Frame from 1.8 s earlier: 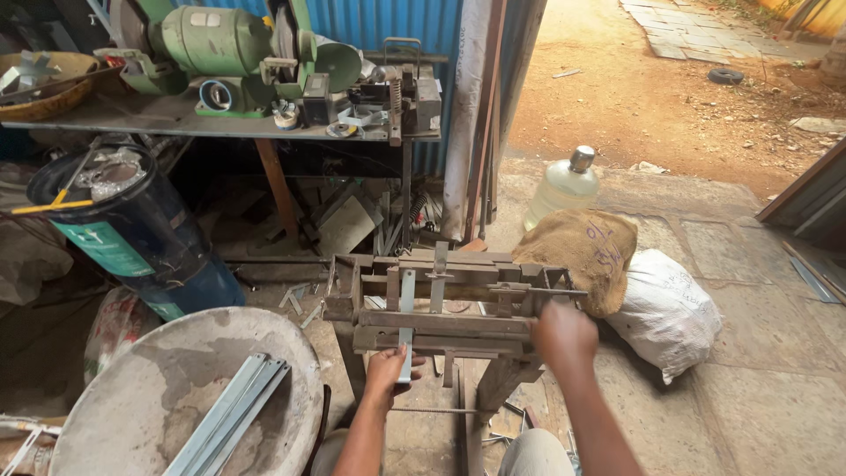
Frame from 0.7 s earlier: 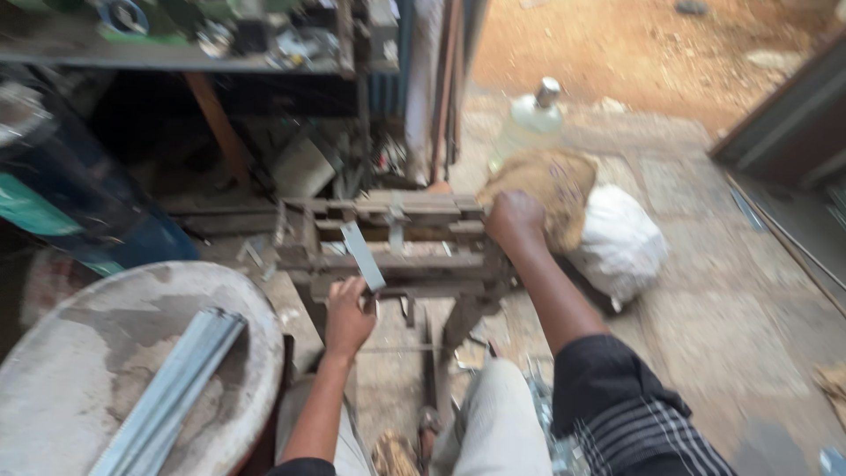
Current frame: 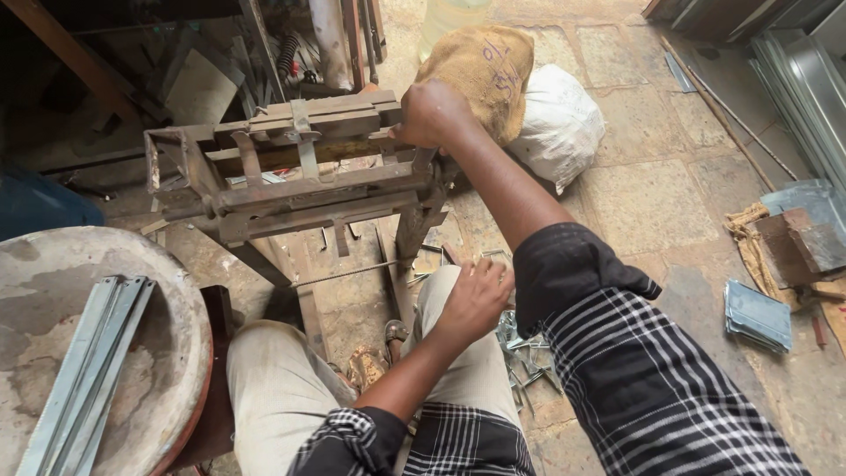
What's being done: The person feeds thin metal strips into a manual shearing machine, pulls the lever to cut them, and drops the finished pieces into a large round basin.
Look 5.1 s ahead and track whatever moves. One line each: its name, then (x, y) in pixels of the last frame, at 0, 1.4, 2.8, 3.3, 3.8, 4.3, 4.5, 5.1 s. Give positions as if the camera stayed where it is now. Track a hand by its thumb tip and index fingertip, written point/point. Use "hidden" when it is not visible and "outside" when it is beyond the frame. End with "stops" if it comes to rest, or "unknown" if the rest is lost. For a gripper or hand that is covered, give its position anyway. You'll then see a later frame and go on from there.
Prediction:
thin galvanized metal strip: hidden (139, 346) (281, 231) (280, 231) (289, 241) (265, 197) (280, 189) (262, 235)
steel machine lever handle: (422, 148) (426, 154) (425, 157) (425, 156) (436, 213) (434, 165) (430, 155) (433, 155)
left hand: (506, 304)/(506, 277) (185, 378)/(157, 346) (286, 229)/(298, 237) (285, 228)/(299, 236) (272, 228)/(284, 235) (261, 244)/(255, 210) (297, 229)/(271, 206) (262, 260)/(284, 260)
right hand: (392, 134)/(420, 132) (399, 143)/(424, 124) (394, 140)/(423, 127) (391, 139)/(419, 125) (445, 233)/(432, 184) (422, 133)/(447, 137) (410, 110)/(435, 111) (415, 118)/(437, 113)

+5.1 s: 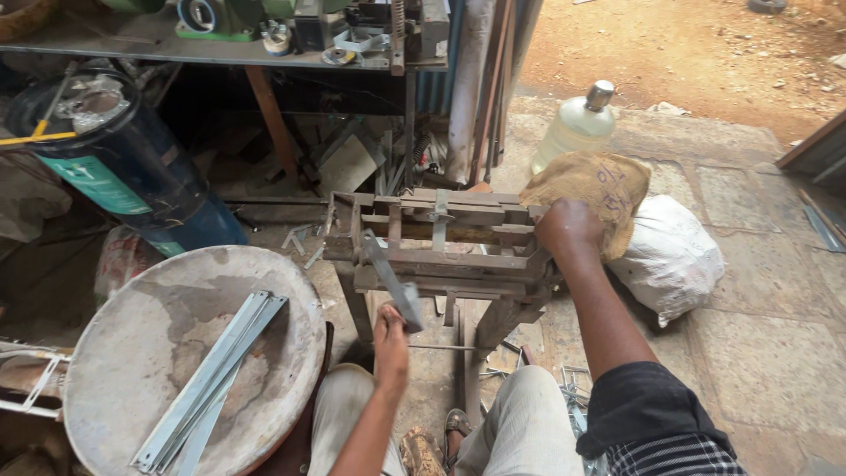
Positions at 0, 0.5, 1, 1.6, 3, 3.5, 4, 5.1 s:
thin galvanized metal strip: (395, 287) (375, 301) (410, 367) (410, 367) hidden hidden hidden (417, 372)
steel machine lever handle: (547, 253) (543, 251) (546, 256) (545, 250) hidden hidden hidden (570, 189)
left hand: (386, 308)/(401, 312) (390, 293)/(396, 296) (363, 324)/(366, 323) (247, 358)/(232, 349) (440, 338)/(437, 341) (462, 339)/(453, 334) (469, 345)/(460, 329) (441, 403)/(432, 374)
right hand: (538, 220)/(557, 219) (541, 218)/(558, 217) (552, 226)/(561, 222) (544, 218)/(563, 216) (614, 255)/(649, 262) unknown

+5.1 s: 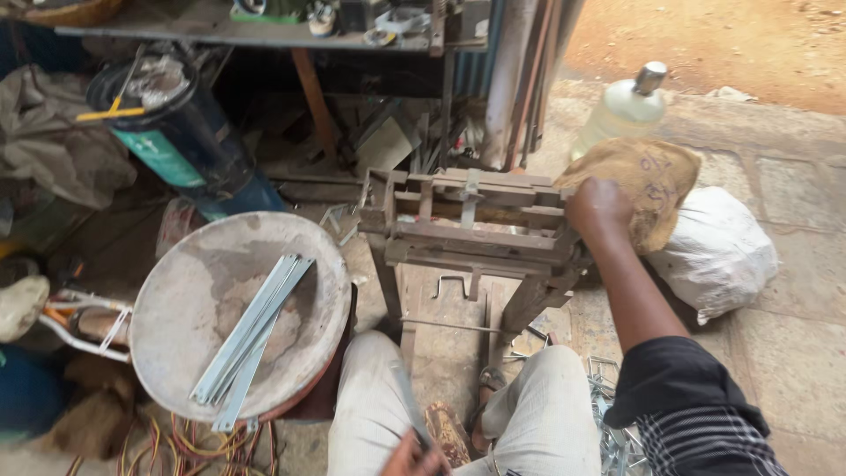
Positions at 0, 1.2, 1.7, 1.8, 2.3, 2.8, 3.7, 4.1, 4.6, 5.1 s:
thin galvanized metal strip: (414, 414) (399, 316) (400, 314) (399, 313) (402, 334) (406, 292) (467, 390) hidden hidden hidden
bundle of flat metal strips: (252, 337) (252, 337) (252, 337) (252, 337) (252, 337) (252, 337) (252, 337) (252, 337) (252, 337) (193, 417)
steel machine lever handle: (571, 233) (539, 306) (538, 305) (538, 303) (534, 354) (546, 327) (541, 298) (540, 296) (537, 294) (548, 298)
left hand: (437, 449)/(428, 417) (398, 329)/(403, 341) (401, 328)/(405, 339) (400, 327)/(404, 338) (379, 331)/(391, 345) (388, 337)/(390, 306) (460, 407)/(476, 405) outside (404, 410)/(409, 394) (193, 449)/(167, 436)
right hand: (576, 202)/(587, 203) (541, 275)/(547, 272) (543, 273)/(548, 268) (543, 274)/(548, 269) (527, 370)/(538, 357) (531, 307)/(548, 310) (537, 270)/(543, 269) (548, 272)/(552, 277) (546, 271)/(549, 273) (549, 277)/(555, 269)

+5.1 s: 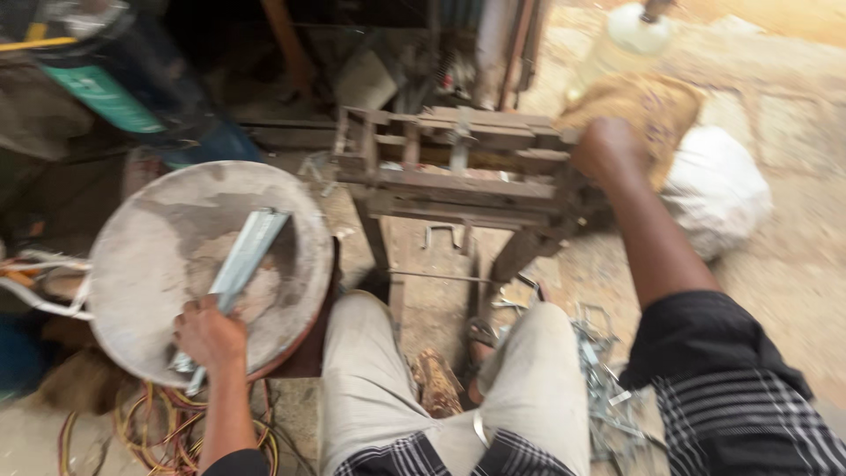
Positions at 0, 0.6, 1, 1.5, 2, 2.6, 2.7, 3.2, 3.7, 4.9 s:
thin galvanized metal strip: hidden hidden hidden (334, 264) (416, 268) (417, 228) (418, 226) (417, 227) (418, 226) (410, 210)
steel machine lever handle: (582, 178) (576, 185) (576, 187) (573, 186) (572, 188) (571, 186) (570, 185) (569, 185) (573, 211) (571, 190)
left hand: (236, 314)/(212, 303) (224, 299)/(211, 300) (215, 301)/(194, 306) (329, 297)/(341, 294) (411, 289)/(419, 291) (421, 212)/(430, 227) (421, 210)/(430, 226) (421, 210)/(429, 227) (423, 210)/(431, 225) (432, 212)/(417, 216)
right hand: (586, 155)/(594, 145) (587, 160)/(596, 151) (585, 164)/(595, 160) (580, 157)/(589, 149) (580, 156)/(589, 149) (581, 155)/(588, 151) (580, 155)/(586, 150) (579, 158)/(585, 152) (562, 192)/(584, 194) (572, 170)/(580, 176)

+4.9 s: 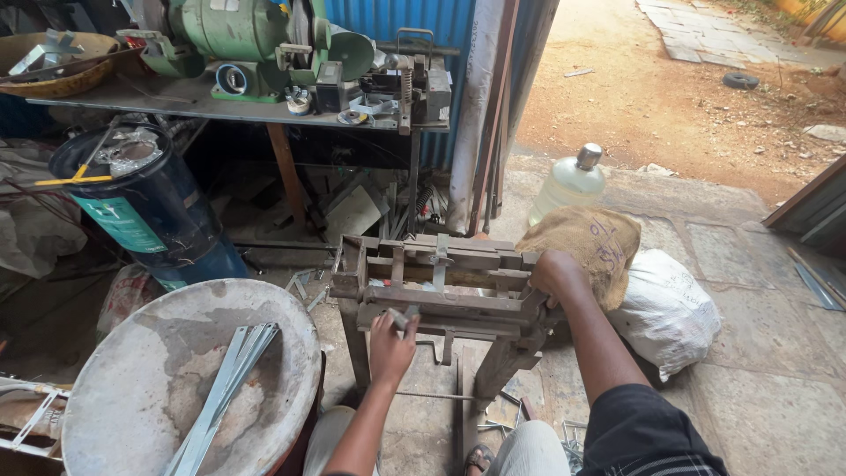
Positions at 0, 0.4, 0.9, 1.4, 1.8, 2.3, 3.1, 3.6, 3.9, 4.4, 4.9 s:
thin galvanized metal strip: (399, 319) (380, 369) (396, 381) (411, 309) (410, 309) (410, 304) (417, 290) (404, 300) (404, 332) (566, 440) hidden
steel machine lever handle: (537, 297) (537, 295) (538, 297) (539, 294) (537, 295) (540, 317) (546, 307) (542, 297) (540, 295) (539, 292) (535, 286)
left hand: (418, 320)/(406, 324) (394, 387)/(388, 389) (396, 390)/(406, 396) (414, 322)/(418, 337) (412, 322)/(419, 335) (408, 318)/(415, 334) (403, 320)/(409, 297) (399, 328)/(407, 332) (396, 356)/(404, 360) (543, 450)/(547, 449) (567, 437)/(573, 414)
right hand: (535, 280)/(543, 285) (531, 280)/(544, 280) (532, 281)/(545, 282) (533, 280)/(546, 284) (530, 280)/(543, 284) (529, 309)/(544, 312) (546, 290)/(554, 288) (539, 279)/(547, 284) (541, 275)/(547, 280) (542, 266)/(546, 266) (542, 269)/(545, 276)

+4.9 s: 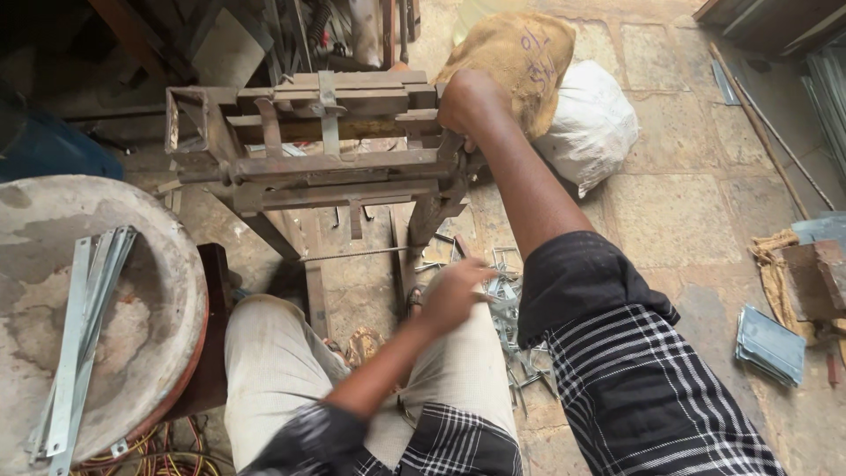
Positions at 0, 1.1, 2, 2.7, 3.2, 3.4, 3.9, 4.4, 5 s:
thin galvanized metal strip: hidden hidden (271, 298) (304, 222) (304, 223) (303, 221) (307, 221) (292, 197) (288, 289)
bundle of flat metal strips: (82, 344) (50, 357) (21, 375) stops
steel machine lever handle: (452, 139) (461, 152) (458, 152) (455, 153) (455, 153) (453, 152) (458, 195) (471, 175) (462, 154)
left hand: (492, 299)/(498, 276) (75, 341)/(55, 336) (274, 297)/(284, 297) (307, 207)/(321, 220) (305, 208)/(318, 218) (306, 207)/(318, 217) (287, 212)/(299, 224) (280, 230)/(277, 193) (293, 293)/(279, 274)
right hand: (459, 115)/(464, 124) (462, 127)/(474, 123) (456, 123)/(466, 126) (463, 123)/(466, 128) (459, 122)/(465, 126) (460, 122)/(464, 124) (457, 191)/(468, 201) (460, 169)/(472, 165) (470, 124)/(474, 131)

